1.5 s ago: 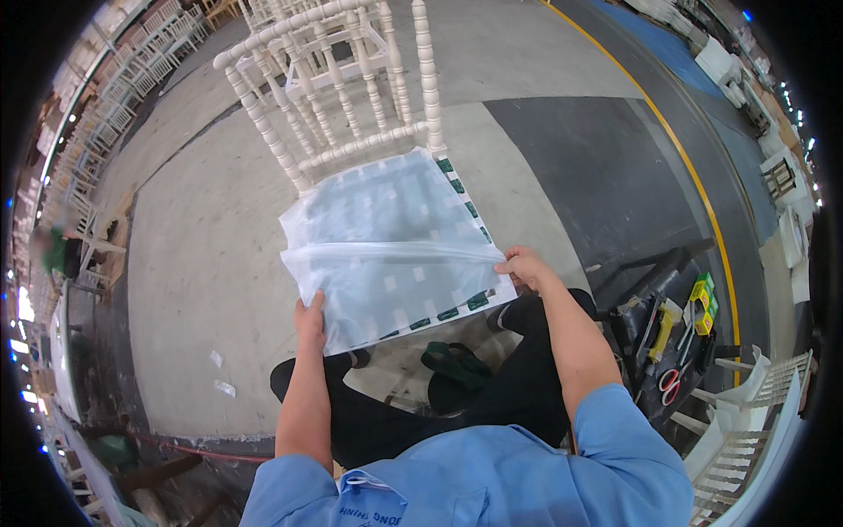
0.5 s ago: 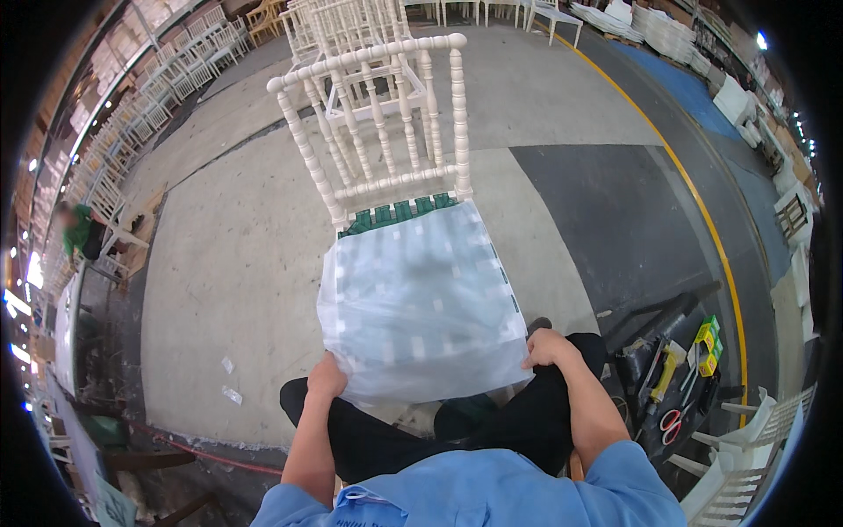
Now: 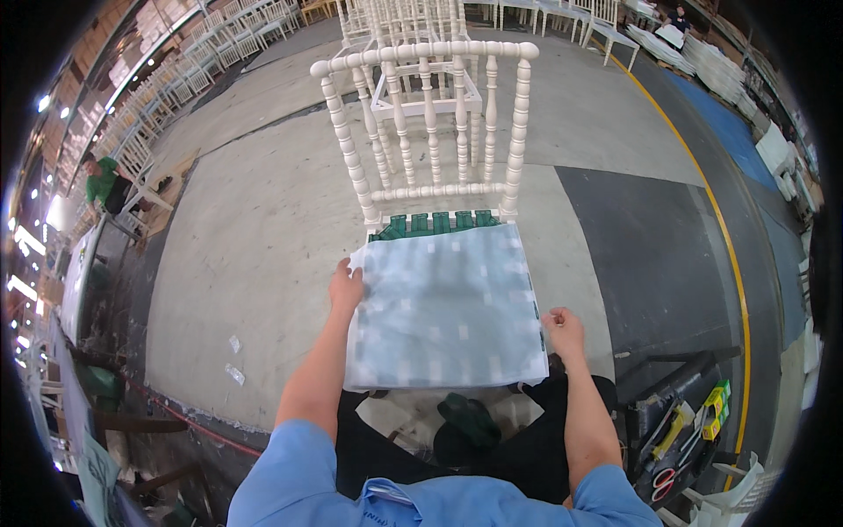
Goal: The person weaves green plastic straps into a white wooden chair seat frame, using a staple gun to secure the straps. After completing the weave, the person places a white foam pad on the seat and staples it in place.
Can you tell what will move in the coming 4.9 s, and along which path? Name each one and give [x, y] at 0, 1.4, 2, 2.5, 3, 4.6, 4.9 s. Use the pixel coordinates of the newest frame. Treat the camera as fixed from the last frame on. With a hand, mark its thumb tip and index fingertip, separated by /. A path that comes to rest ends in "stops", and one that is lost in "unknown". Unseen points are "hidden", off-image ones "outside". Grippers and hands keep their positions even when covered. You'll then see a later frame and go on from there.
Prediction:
white wooden chair with green woven straps: [437, 224] [440, 238] [441, 248] stops
thin white foam sheet: [445, 310] [442, 335] [439, 339] [437, 334] [439, 328] [450, 327] [443, 323]
yellow pneumatic staple gun: [676, 427] [676, 427] [676, 427] [676, 427] [676, 427] [682, 408] [604, 276]
left hand: [360, 268]/[345, 257] [359, 292]/[368, 310] [354, 278]/[362, 283] [350, 266]/[351, 269] [344, 268]/[337, 270] [513, 284]/[517, 264] [515, 282]/[519, 262]
right hand: [542, 318]/[550, 315] [527, 329]/[525, 333] [514, 271]/[523, 274] [516, 264]/[522, 269] [514, 266]/[522, 268] [669, 408]/[679, 397] [600, 291]/[598, 265]

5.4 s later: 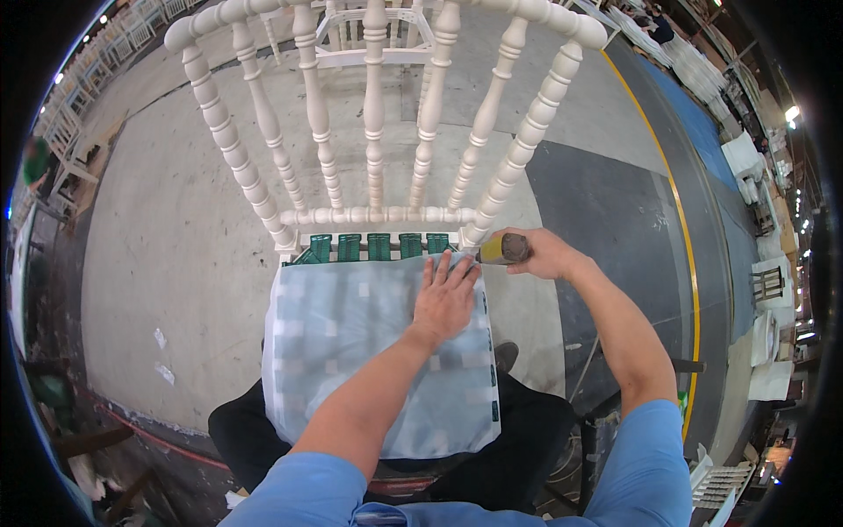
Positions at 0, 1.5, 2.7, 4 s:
thin white foam sheet: [375, 345] [376, 355] hidden [385, 366]
yellow pneumatic staple gun: [506, 250] [524, 291] [530, 367] [538, 412]
left hand: [470, 291]/[475, 267] [488, 373]/[490, 340] unknown
right hand: [510, 273]/[495, 239] [520, 306]/[504, 271] [530, 370]/[507, 340] [537, 402]/[521, 372]

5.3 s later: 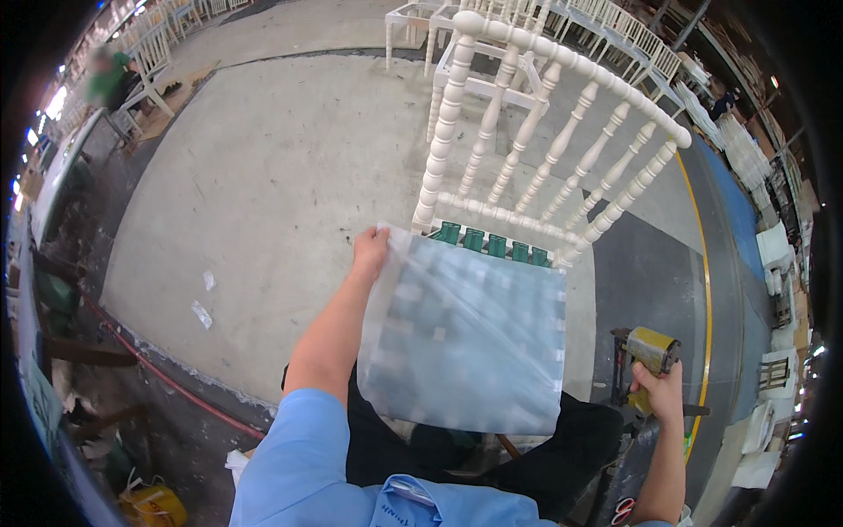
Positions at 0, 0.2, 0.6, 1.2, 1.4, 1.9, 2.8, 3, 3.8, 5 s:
white wooden chair with green woven straps: [493, 246] [493, 246] [493, 246] [493, 246] [493, 246] [498, 250] [430, 247] [437, 258] [506, 307] [506, 307]
thin white foam sheet: [464, 336] [465, 333] [464, 334] [457, 334] [455, 331] [465, 339] [480, 299] [480, 298] [496, 308] [498, 311]
yellow pneumatic staple gun: [649, 358] [641, 356] [662, 388] [671, 465] [648, 463] stops
left hand: [388, 224]/[388, 230] [389, 220]/[391, 226] [377, 219]/[368, 224] [384, 234]/[375, 234] [383, 250]/[369, 248] [395, 257]/[400, 281] [393, 335]/[410, 335] [393, 345]/[386, 349] [385, 303]/[378, 298] [395, 318]/[388, 315]
right hand: [635, 366]/[641, 356] [627, 364]/[634, 356] [648, 389]/[657, 383] [680, 447]/[670, 451] [657, 450]/[645, 455] [575, 374]/[572, 374] [582, 318]/[580, 324] [548, 356]/[525, 362] [556, 375]/[549, 370] [549, 391]/[545, 387]

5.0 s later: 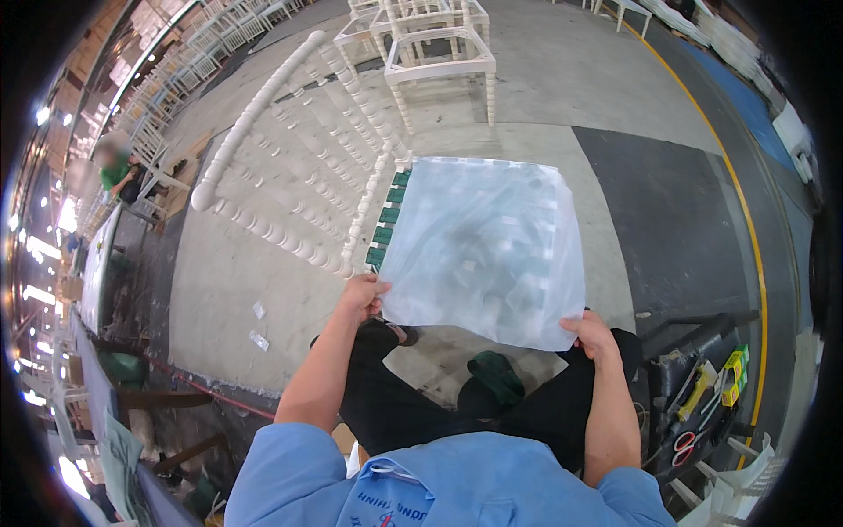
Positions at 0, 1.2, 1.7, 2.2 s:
thin white foam sheet: [481, 253] [479, 220] [487, 218] [496, 217]
left hand: [392, 283]/[386, 282] [349, 218]/[352, 219] [351, 220]/[360, 219] [350, 224]/[352, 224]
right hand: [560, 320]/[557, 318] [604, 256]/[599, 261] [624, 250]/[618, 251] [612, 258]/[604, 258]

